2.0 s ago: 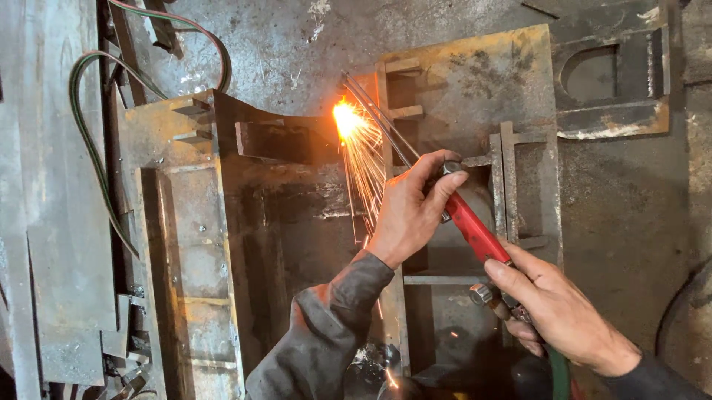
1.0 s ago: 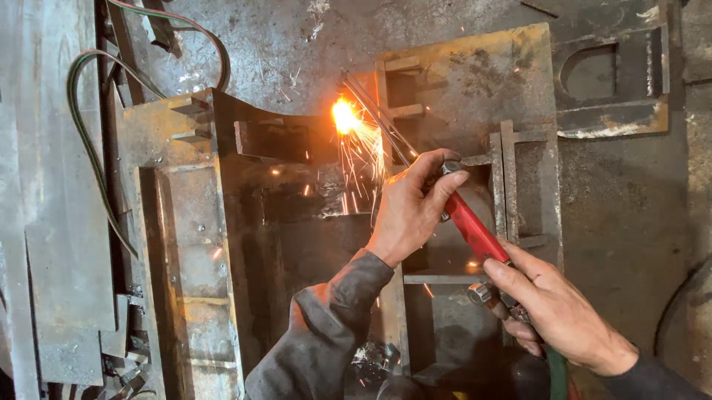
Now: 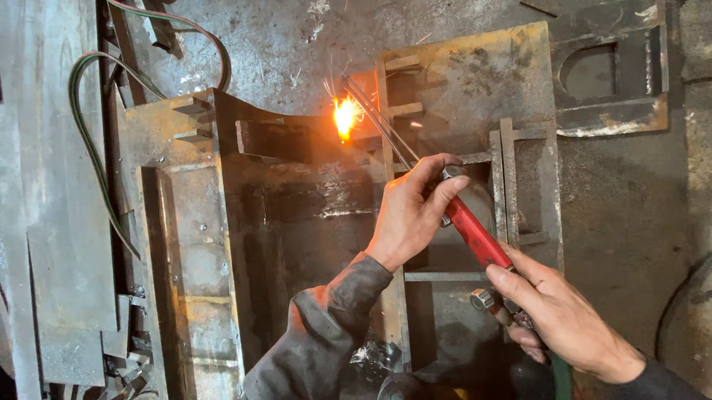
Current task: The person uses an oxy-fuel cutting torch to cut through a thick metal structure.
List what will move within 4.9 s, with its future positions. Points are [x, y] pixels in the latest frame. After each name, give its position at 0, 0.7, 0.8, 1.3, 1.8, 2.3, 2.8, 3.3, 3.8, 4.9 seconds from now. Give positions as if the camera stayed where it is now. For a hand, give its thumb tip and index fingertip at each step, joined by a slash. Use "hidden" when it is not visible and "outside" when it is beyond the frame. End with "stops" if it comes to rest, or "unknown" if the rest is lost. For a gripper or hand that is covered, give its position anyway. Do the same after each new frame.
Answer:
red-handled cutting torch: [459, 214] [461, 218] [460, 218] [460, 218] [461, 219] [458, 212] [455, 203] stops
left hand: [464, 182]/[454, 160] [463, 186]/[456, 163] [463, 185]/[454, 163] [464, 185]/[454, 164] [463, 189]/[454, 166] [462, 181]/[454, 159] [459, 170]/[453, 150] [457, 166]/[451, 149] [453, 167]/[453, 151] [452, 171]/[447, 153]
right hand: [494, 270]/[488, 240] [496, 277]/[485, 246] [497, 276]/[486, 245] [496, 278]/[485, 247] [494, 277]/[485, 248] [492, 271]/[481, 241] [486, 257]/[477, 229] stops

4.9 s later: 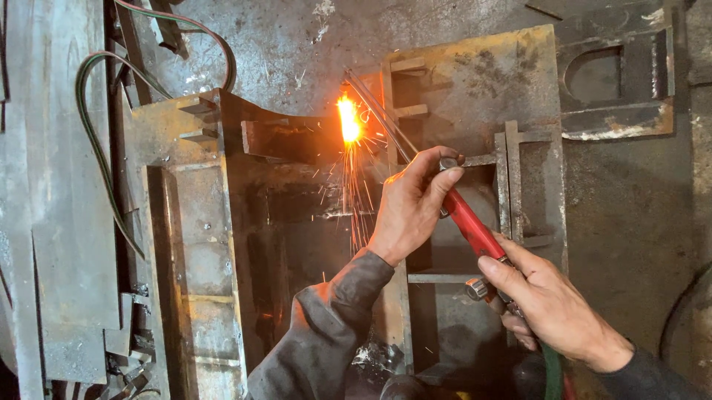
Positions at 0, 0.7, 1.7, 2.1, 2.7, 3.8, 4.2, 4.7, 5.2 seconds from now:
red-handled cutting torch: [456, 207] [455, 206] [457, 206] [457, 204] [462, 203] [472, 231] [472, 230] [470, 231] [466, 227]
left hand: [458, 173]/[452, 155] [456, 171]/[451, 154] [457, 172]/[452, 154] [457, 170]/[454, 153] [462, 169]/[458, 150] [474, 199]/[468, 178] [473, 199]/[466, 178] [471, 200]/[465, 178] [466, 196]/[465, 176]
right hand: [487, 262]/[478, 234] [487, 262]/[479, 231] [488, 266]/[480, 234] [486, 262]/[480, 230] [492, 265]/[486, 226] [506, 289]/[498, 261] [505, 287]/[500, 264] [507, 293]/[496, 262] [504, 288]/[495, 257]

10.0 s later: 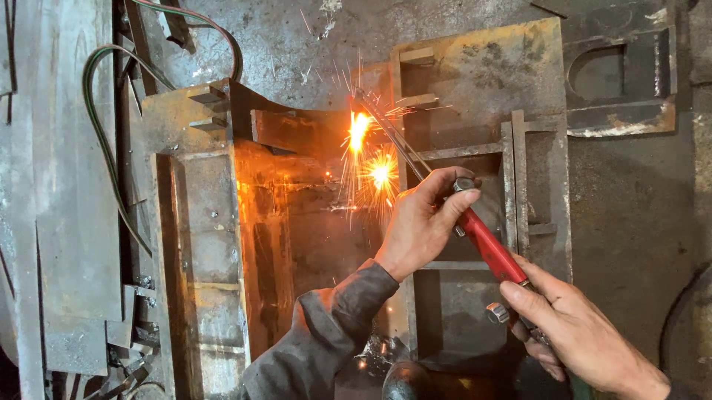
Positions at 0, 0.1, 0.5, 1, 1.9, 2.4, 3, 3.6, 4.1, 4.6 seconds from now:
red-handled cutting torch: [473, 226] [473, 226] [470, 223] [468, 215] [467, 208] [477, 218] [569, 271] [527, 291] [519, 289] [528, 292]
left hand: [473, 195]/[467, 178] [473, 196]/[467, 179] [473, 192]/[467, 175] [469, 185]/[464, 165] [470, 177]/[464, 157] [481, 187]/[476, 165] [605, 268]/[597, 231] [568, 280]/[563, 253] [553, 277]/[539, 245] [569, 279]/[557, 247]
right hand: [508, 284]/[502, 259] [508, 285]/[503, 259] [504, 283]/[498, 256] [501, 275]/[495, 246] [499, 267]/[495, 238] [514, 284]/[504, 251] [619, 378]/[611, 340] [543, 367]/[515, 357] [522, 349]/[490, 350] [524, 357]/[492, 352]

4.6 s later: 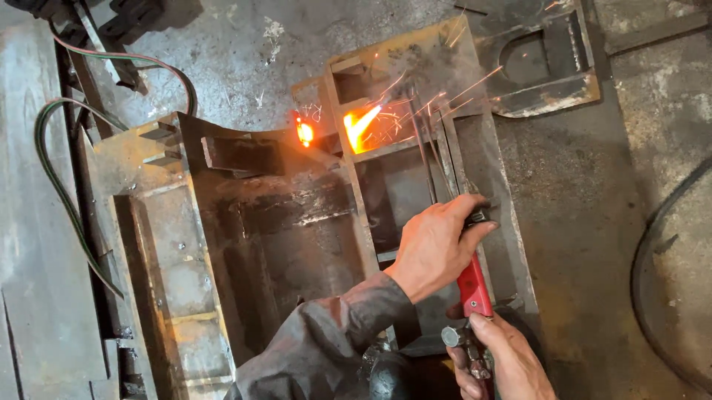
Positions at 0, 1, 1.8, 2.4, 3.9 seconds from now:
red-handled cutting torch: [466, 249] [478, 235] [530, 222] [491, 231] [451, 238]
left hand: [491, 228]/[479, 203] [493, 253]/[480, 206] [510, 356]/[498, 324] [490, 342]/[471, 302] [488, 229]/[475, 193]
right hand: [474, 309]/[450, 314] [490, 309]/[470, 323] [537, 315]/[505, 305] [508, 315]/[483, 317] [454, 307]/[437, 312]

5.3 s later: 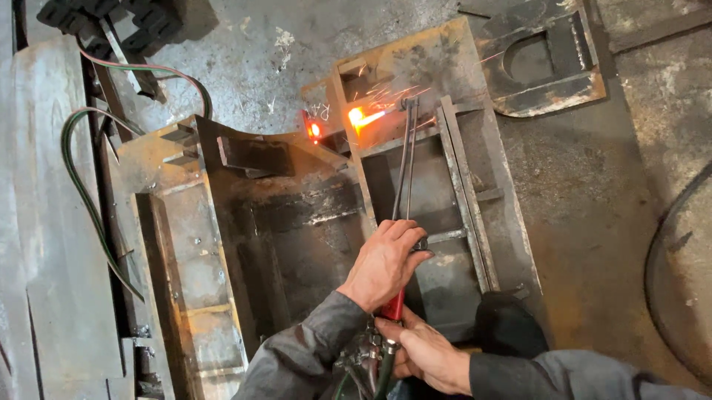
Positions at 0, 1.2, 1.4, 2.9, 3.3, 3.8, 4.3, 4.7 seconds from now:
red-handled cutting torch: [395, 258] [383, 260] [384, 261] [381, 257] [380, 256] stops
left hand: [425, 257]/[423, 233] [411, 256]/[406, 236] [412, 255]/[407, 235] [408, 251]/[403, 231] stops
right hand: [382, 321]/[379, 308] [372, 316]/[365, 308] [374, 316]/[366, 307] [373, 314]/[366, 305] [372, 315]/[367, 303] [372, 317]/[365, 303] [368, 320]/[356, 303] [369, 321]/[355, 302]

